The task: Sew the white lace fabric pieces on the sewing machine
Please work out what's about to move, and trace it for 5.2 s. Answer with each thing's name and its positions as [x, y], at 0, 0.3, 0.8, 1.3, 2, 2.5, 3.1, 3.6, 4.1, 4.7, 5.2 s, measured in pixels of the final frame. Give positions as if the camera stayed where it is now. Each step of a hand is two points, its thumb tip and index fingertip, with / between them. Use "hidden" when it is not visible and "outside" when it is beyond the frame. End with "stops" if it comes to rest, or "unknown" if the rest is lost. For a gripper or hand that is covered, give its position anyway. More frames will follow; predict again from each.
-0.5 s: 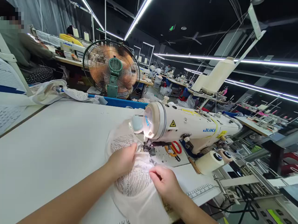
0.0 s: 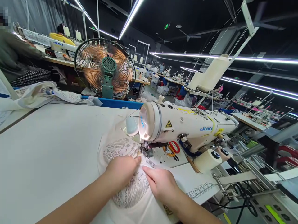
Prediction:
white lace fabric piece: [130, 182] [131, 181] [131, 179] [131, 175] [132, 164] [128, 156] [129, 153] [131, 149] [132, 144] [131, 140] [129, 132]
right hand: [148, 177]/[141, 169] [149, 174]/[143, 164] [149, 172]/[144, 163] [151, 172]/[145, 164] [156, 180]/[146, 171] [153, 181]/[143, 158] [152, 178]/[148, 172] [171, 204]/[168, 202] [164, 195]/[163, 194] [155, 182]/[152, 178] [150, 175]/[147, 166]

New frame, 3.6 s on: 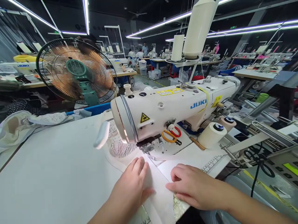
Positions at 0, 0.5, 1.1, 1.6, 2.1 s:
white lace fabric piece: [125, 153] [124, 149] [122, 145] [119, 137] [119, 135]
left hand: [149, 189]/[146, 165] [136, 179]/[146, 179] [139, 180]/[145, 178] [132, 172]/[143, 168] [132, 170]/[142, 163]
right hand: [178, 195]/[175, 193] [169, 189]/[168, 187] [158, 178]/[155, 174] [153, 171]/[148, 163] [148, 174]/[145, 156]

